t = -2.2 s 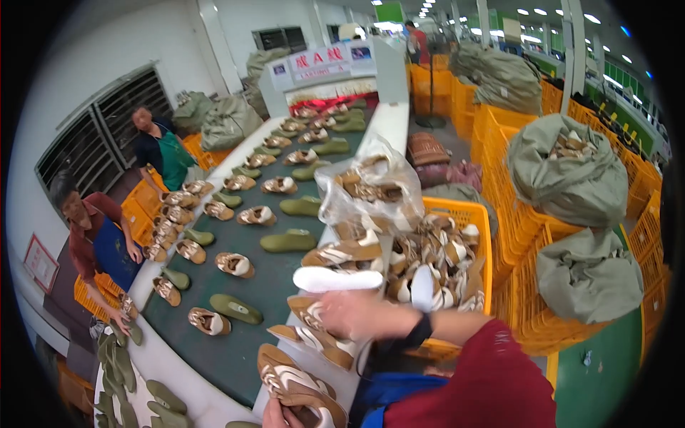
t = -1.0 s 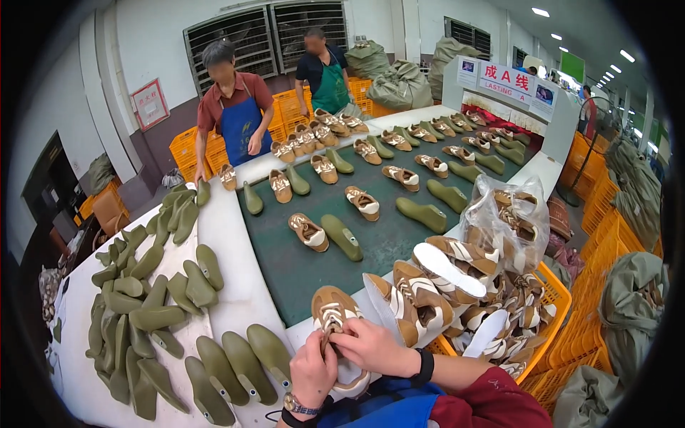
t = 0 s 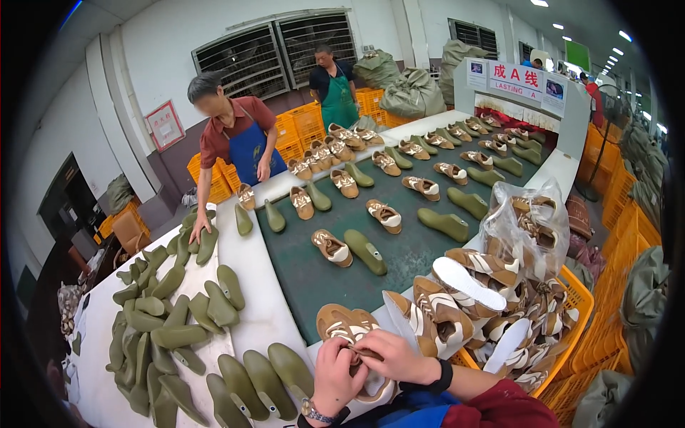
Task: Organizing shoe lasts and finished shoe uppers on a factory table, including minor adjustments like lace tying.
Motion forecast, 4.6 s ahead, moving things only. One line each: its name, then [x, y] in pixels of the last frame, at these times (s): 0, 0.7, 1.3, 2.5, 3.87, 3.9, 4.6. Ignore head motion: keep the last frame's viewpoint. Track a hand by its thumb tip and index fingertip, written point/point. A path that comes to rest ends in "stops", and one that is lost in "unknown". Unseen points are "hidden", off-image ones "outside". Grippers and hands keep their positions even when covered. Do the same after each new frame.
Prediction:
brown and white laced shoe upper: [351, 348] [339, 346] [335, 358] [370, 372] [310, 267] [308, 269] [310, 284]
left hand: [364, 363]/[358, 350] [346, 373]/[332, 353] [315, 365]/[311, 353] unknown
right hand: [362, 356]/[358, 346] [350, 361]/[350, 354] [340, 377]/[335, 358] [375, 401]/[374, 384] [300, 276]/[304, 269] [300, 279]/[304, 272] [236, 298]/[234, 286]

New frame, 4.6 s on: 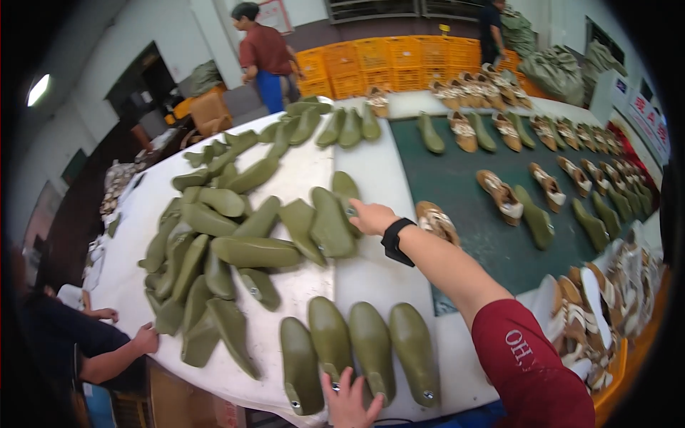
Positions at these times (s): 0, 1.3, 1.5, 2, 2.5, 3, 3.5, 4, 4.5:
brown and white laced shoe upper: [437, 225] [437, 225] [437, 225] [437, 225] [437, 225] [442, 211] [474, 201] stops
olive green shoe last: [348, 201] [484, 234] [483, 233] [483, 232] [483, 232] [483, 232] [486, 232] [510, 253] [510, 253]
left hand: [379, 396]/[361, 379] [370, 394]/[356, 380] [368, 393]/[354, 379] [363, 384]/[350, 372] [492, 389]/[501, 358] [439, 236]/[433, 222] [504, 262]/[493, 241] [494, 348]/[506, 312] [432, 373]/[423, 353]
right hand: [354, 221]/[353, 204] [488, 254]/[483, 253] [490, 252]/[480, 240] [617, 246]/[594, 224] [499, 406]/[497, 393] [486, 407]/[483, 405] [491, 406]/[491, 404] [491, 402]/[490, 395] [484, 382]/[489, 361]

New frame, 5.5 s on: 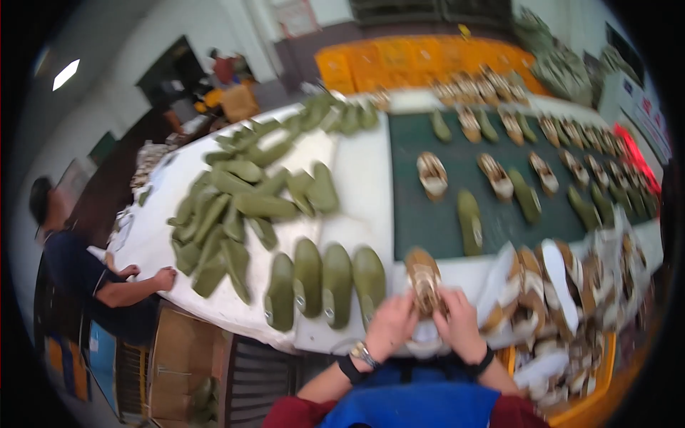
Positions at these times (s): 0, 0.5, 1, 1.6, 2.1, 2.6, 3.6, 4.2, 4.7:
brown and white laced shoe upper: [425, 294] [428, 288] [426, 314] stops
olive green shoe last: [369, 282] [369, 282] [369, 288] [405, 239] [410, 222] [411, 228] [414, 224] [419, 225] [421, 224]
left hand: [414, 309]/[413, 293] [406, 307]/[405, 279] [366, 321]/[349, 293] [405, 246]/[399, 226] [411, 233]/[407, 215] [412, 247]/[408, 221] [416, 241]/[412, 218] [421, 243]/[415, 218] [420, 239]/[418, 218]
right hand: [437, 312]/[438, 290] [444, 307]/[446, 294] [431, 336]/[431, 320] stops

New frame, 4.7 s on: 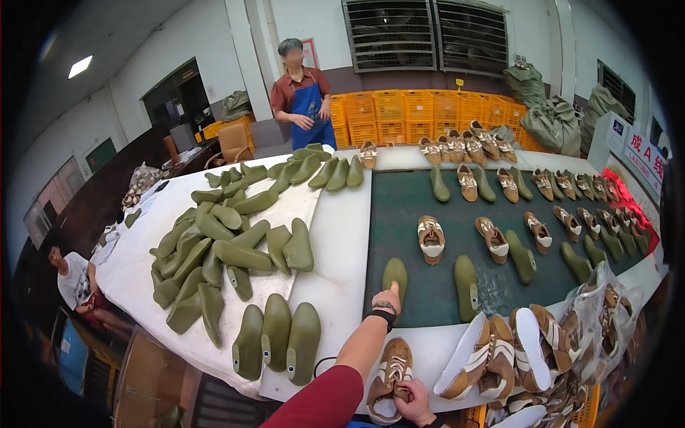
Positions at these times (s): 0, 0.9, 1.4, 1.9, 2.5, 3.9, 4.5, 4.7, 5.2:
brown and white laced shoe upper: [391, 380] [382, 384] [350, 352] [350, 354] [364, 258] [416, 253] stops
brown and white laced shoe upper: [463, 357] [463, 357] [463, 357] [463, 357] [463, 357] [463, 357] [420, 347] [412, 350] [423, 353]
olive green shoe last: [394, 289] [421, 284] stops
olive green shoe last: [303, 342] [303, 342] [303, 342] [303, 342] [303, 342] [358, 343] [372, 338] stops
olive green shoe last: [276, 332] [276, 332] [276, 332] [276, 332] [276, 332] [329, 338] [337, 341] stops
left hand: [393, 303]/[393, 281] [381, 400]/[384, 377] [346, 366]/[346, 344] [341, 362]/[342, 349] [308, 366]/[296, 341] [327, 355]/[315, 331] [406, 375]/[395, 340] [392, 372]/[390, 342] [398, 365]/[398, 347]
right hand: [395, 396]/[398, 386] [390, 393]/[391, 382] [359, 374]/[366, 352] [349, 407]/[356, 392] [365, 272]/[372, 265] [373, 370]/[380, 351] [402, 388]/[407, 379] [382, 399]/[387, 391] [415, 373]/[419, 360]

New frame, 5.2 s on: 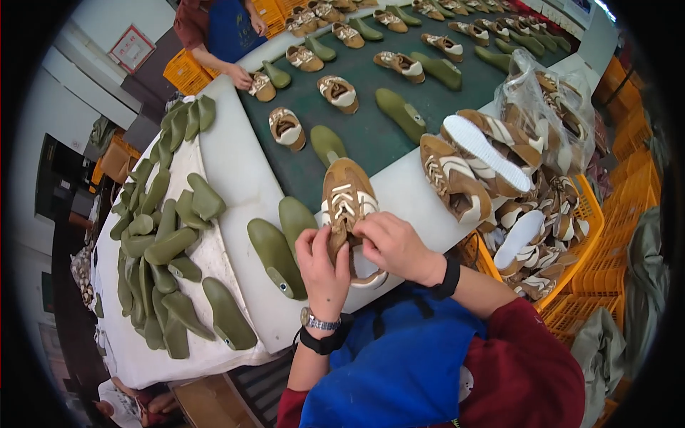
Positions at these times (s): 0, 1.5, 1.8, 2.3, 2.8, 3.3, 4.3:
brown and white laced shoe upper: [352, 219] [333, 224] [358, 236] [339, 223] [344, 229] [336, 235] [247, 258]
left hand: [341, 246]/[327, 229] [332, 266]/[340, 265] [351, 261]/[344, 248] [347, 250]/[345, 244] [350, 269]/[323, 233] [321, 248]/[318, 228] [275, 296]/[244, 279]
right hand: [364, 245]/[355, 229] [353, 235]/[345, 227] [353, 254]/[343, 241] [361, 247]/[366, 237] [363, 237]/[359, 222] [352, 242]/[347, 223] [291, 291]/[281, 274]

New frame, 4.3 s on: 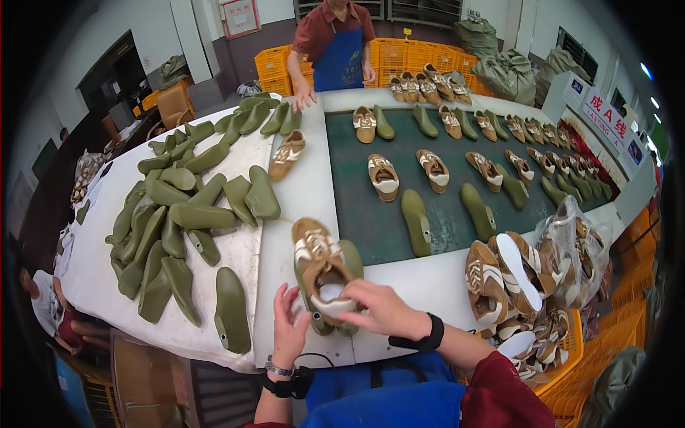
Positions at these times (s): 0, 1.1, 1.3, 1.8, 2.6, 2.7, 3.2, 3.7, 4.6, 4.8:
brown and white laced shoe upper: [323, 270] [267, 290] [280, 279] [305, 274] [360, 283] [357, 286] [357, 281] stops
olive green shoe last: [351, 273] [352, 219] [352, 222] [360, 221] stops
olive green shoe last: [231, 310] [231, 310] [231, 310] [231, 310] [231, 310] [231, 310] [247, 305] [329, 296] stops
olive green shoe last: [180, 288] [180, 288] [180, 288] [180, 288] [180, 288] [180, 288] [180, 288] [180, 288] [199, 298] [218, 301]
left hand: [315, 314]/[289, 285] [264, 318]/[248, 295] [277, 309]/[261, 285] [300, 304]/[277, 281] [372, 322]/[353, 289] [359, 317]/[346, 287] [254, 313]/[238, 294] [345, 305]/[326, 284] [192, 317]/[182, 312] [184, 295]/[177, 292]
right hand: [343, 317]/[343, 298] [353, 243]/[346, 229] [355, 247]/[346, 228] [319, 329]/[313, 309] [365, 318]/[374, 305] [367, 314]/[377, 304] [366, 320]/[370, 307] [365, 321]/[370, 309] stops

